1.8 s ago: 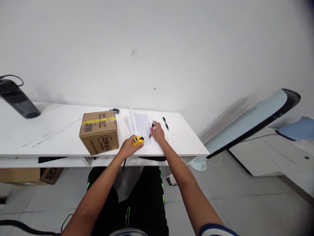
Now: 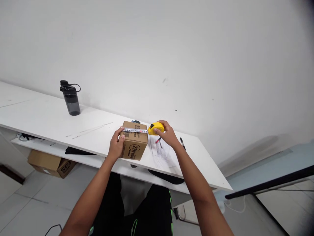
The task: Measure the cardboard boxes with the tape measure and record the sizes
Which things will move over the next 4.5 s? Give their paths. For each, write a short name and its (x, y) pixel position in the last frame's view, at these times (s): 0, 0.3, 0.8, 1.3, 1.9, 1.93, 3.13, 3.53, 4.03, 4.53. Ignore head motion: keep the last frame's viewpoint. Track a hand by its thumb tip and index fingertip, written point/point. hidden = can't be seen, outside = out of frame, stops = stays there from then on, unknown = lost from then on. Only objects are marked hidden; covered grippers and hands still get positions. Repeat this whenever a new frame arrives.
cardboard box with yellow tape: (134, 140) (141, 148) (141, 148) (140, 152) (141, 147) (141, 147) (138, 146) (141, 149) (140, 146) (140, 147)
yellow tape measure: (156, 128) (138, 125) (146, 123) (141, 127) (157, 151) (157, 151) (134, 130) (135, 133) (161, 138) (166, 141)
left hand: (124, 135)/(124, 129) (131, 137)/(129, 129) (132, 131)/(128, 125) (133, 132)/(136, 125) (134, 132)/(139, 128) (134, 132)/(139, 128) (132, 145)/(122, 134) (130, 145)/(126, 133) stops
right hand: (154, 129)/(156, 123) (135, 129)/(136, 120) (143, 119)/(147, 113) (139, 130)/(139, 123) (154, 153)/(154, 143) (154, 152)/(154, 141) (133, 135)/(129, 124) (136, 137)/(130, 127) (164, 142)/(159, 131) (168, 145)/(164, 134)

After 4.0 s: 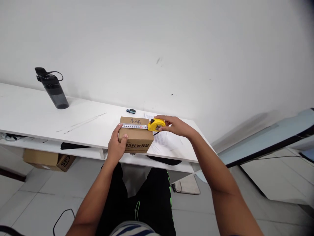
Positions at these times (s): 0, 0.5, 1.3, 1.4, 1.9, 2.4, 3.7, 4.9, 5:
yellow tape measure: (156, 125) (161, 127) (167, 151) (163, 148) (169, 150) stops
red pen: (156, 126) (156, 126) (156, 126) (156, 126) (155, 126) (173, 130) stops
left hand: (124, 135)/(121, 124) (124, 134)/(122, 123) (168, 166)/(160, 143) (168, 156)/(159, 137) (174, 158)/(172, 143) stops
right hand: (160, 128)/(154, 118) (164, 132)/(159, 121) (163, 163)/(166, 145) (164, 165)/(165, 149) (159, 127)/(156, 123) (172, 125)/(167, 130) (170, 127)/(169, 132) stops

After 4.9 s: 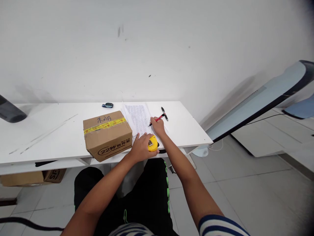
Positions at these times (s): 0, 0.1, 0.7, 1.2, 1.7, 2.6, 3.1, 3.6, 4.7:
yellow tape measure: (153, 144) (153, 144) (152, 145) (152, 144) (153, 143) (152, 143) (153, 145) (127, 183) (115, 138)
red pen: (157, 120) (157, 120) (140, 117) (144, 118) stops
left hand: (158, 152)/(153, 136) (158, 152)/(153, 136) (158, 155)/(154, 137) (157, 152)/(154, 136) (157, 151)/(154, 135) (158, 151)/(154, 135) (157, 150)/(153, 134) (140, 185)/(118, 174) (74, 151)/(73, 147)
right hand: (152, 118)/(152, 124) (151, 118)/(152, 124) (147, 121)/(146, 116) (150, 127)/(148, 124) (154, 136)/(150, 130) (155, 133)/(156, 137) (157, 131)/(157, 134) (151, 133)/(148, 130) (118, 145)/(112, 128)

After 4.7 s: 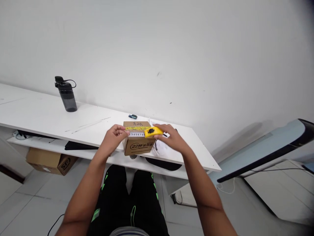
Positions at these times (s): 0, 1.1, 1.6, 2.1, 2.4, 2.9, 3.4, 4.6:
cardboard box with yellow tape: (138, 138) (138, 138) (138, 137) (138, 137) (138, 136) (138, 136) (126, 136) (131, 145)
yellow tape measure: (154, 132) (161, 143) (152, 151) (146, 145) (147, 142) (156, 136) (150, 117) (124, 123)
left hand: (129, 132)/(125, 131) (129, 113)/(123, 117) (138, 119)/(132, 120) (138, 120)/(134, 122) (141, 121)/(135, 126) (136, 114)/(134, 124) (110, 122)/(107, 120) (124, 133)/(122, 124)
right hand: (155, 136)/(152, 125) (156, 144)/(160, 132) (148, 150)/(151, 141) (143, 144)/(146, 136) (143, 141)/(149, 133) (153, 135)/(158, 128) (145, 121)/(153, 112) (120, 127)/(120, 115)

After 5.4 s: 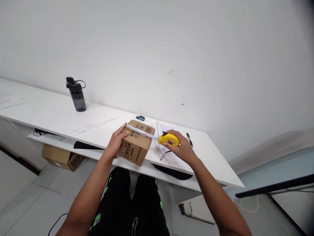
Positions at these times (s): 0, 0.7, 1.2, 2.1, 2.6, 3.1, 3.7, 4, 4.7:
cardboard box with yellow tape: (136, 142) (140, 145) (139, 136) (139, 125) stops
yellow tape measure: (169, 140) (143, 129) (152, 126) (172, 140) (168, 141) stops
red pen: (174, 137) (174, 137) (174, 137) (178, 132) (183, 126) (190, 142) stops
left hand: (129, 131)/(127, 123) (132, 133)/(126, 123) (133, 127)/(124, 118) (176, 144)/(171, 140) (173, 144)/(169, 140) (173, 145)/(168, 138) stops
right hand: (165, 144)/(167, 133) (139, 134)/(141, 116) (147, 130)/(153, 118) (188, 138)/(182, 136) (186, 133)/(185, 132) (181, 137)/(181, 139) (180, 138)/(180, 144) (180, 139)/(180, 145) (181, 139)/(183, 145)

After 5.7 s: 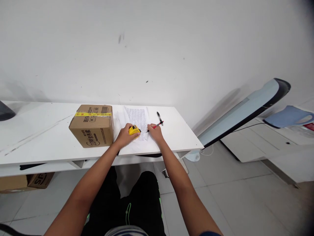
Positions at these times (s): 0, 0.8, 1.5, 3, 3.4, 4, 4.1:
cardboard box with yellow tape: (92, 126) (92, 126) hidden (95, 133) (94, 135) (91, 137) (91, 137)
yellow tape measure: (134, 130) (134, 131) (76, 125) (106, 114) (69, 114) (74, 111) (74, 111)
red pen: (155, 127) (147, 127) (127, 127) stops
left hand: (139, 133)/(134, 127) (139, 134)/(134, 128) (60, 128)/(58, 107) (75, 126)/(77, 117) unknown
right hand: (148, 125)/(150, 131) (146, 125)/(147, 120) (59, 138)/(86, 105) (98, 121)/(105, 110) (62, 122)/(67, 102) (68, 114)/(71, 95) (68, 114)/(71, 97)

